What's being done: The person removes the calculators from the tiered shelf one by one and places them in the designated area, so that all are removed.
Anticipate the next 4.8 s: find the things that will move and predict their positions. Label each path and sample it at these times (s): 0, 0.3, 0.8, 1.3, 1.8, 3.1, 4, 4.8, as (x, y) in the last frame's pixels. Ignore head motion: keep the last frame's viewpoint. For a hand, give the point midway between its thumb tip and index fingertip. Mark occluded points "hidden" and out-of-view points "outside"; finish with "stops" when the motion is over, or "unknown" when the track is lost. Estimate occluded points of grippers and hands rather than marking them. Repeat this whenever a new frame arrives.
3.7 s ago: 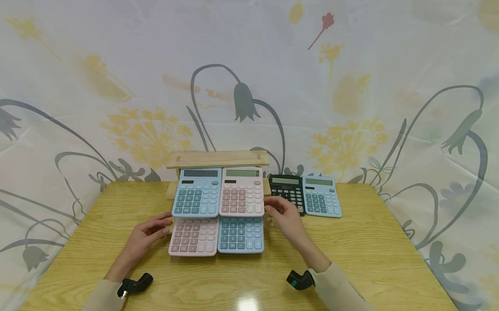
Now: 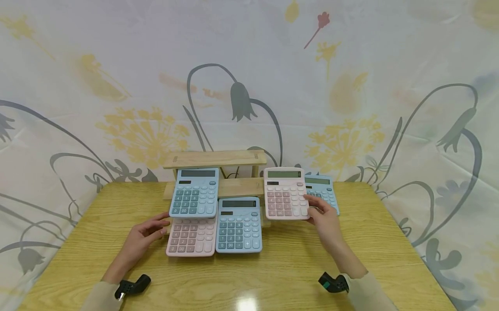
pink calculator: (286, 193) (295, 193) (315, 192) (326, 194) (336, 196) (358, 200) (360, 198) (356, 196)
right hand: (307, 201) (317, 201) (336, 201) (347, 202) (358, 205) (380, 208) (383, 206) (377, 207)

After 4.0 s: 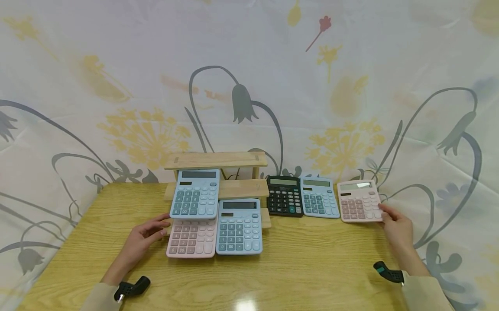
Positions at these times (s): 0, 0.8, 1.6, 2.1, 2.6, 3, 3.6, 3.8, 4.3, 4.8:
right hand: (383, 209) (378, 210) (378, 213) (377, 213) (375, 211) (377, 211) (372, 212) (365, 209) (339, 201) (308, 202)

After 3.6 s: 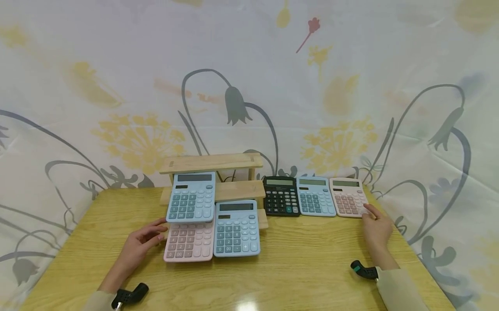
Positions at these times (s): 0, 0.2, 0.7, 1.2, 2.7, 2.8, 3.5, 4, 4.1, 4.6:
right hand: (368, 209) (361, 207) (335, 199) (305, 201) (235, 204) (231, 203) (218, 203) (215, 203) stops

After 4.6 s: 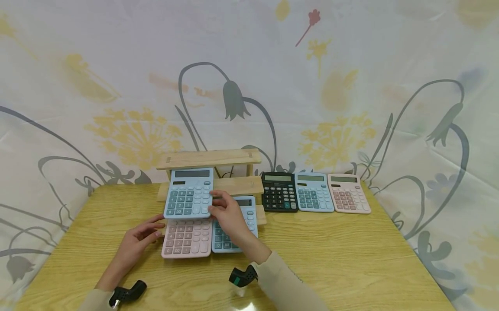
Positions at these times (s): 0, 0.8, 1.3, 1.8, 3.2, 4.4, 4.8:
light blue calculator: (189, 193) (190, 193) (190, 193) (192, 194) (213, 192) (257, 186) (271, 186)
right hand: (211, 198) (211, 199) (212, 199) (215, 200) (235, 199) (279, 195) (292, 195)

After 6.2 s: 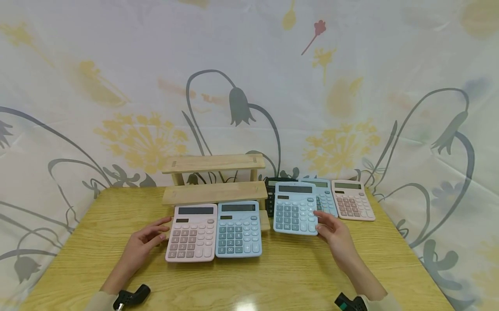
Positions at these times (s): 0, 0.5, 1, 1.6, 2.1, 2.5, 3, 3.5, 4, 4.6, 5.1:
light blue calculator: (296, 208) (297, 217) (295, 225) (292, 230) stops
right hand: (317, 217) (318, 225) (316, 233) (314, 237) stops

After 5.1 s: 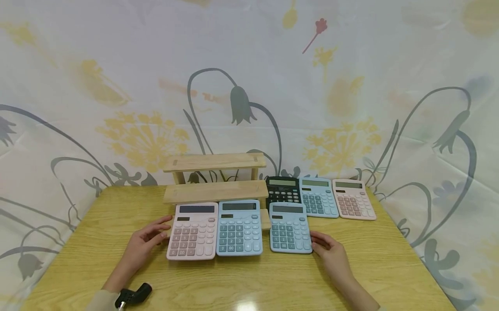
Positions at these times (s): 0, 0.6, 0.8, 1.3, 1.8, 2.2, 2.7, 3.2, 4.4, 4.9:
light blue calculator: (239, 227) (239, 227) (239, 227) (239, 227) (239, 227) (239, 227) (239, 227) (240, 228) (246, 229) (251, 230)
right hand: (312, 236) (312, 231) (308, 232) (294, 235) (282, 237) (272, 240) (266, 242) (262, 240) (269, 240) (276, 241)

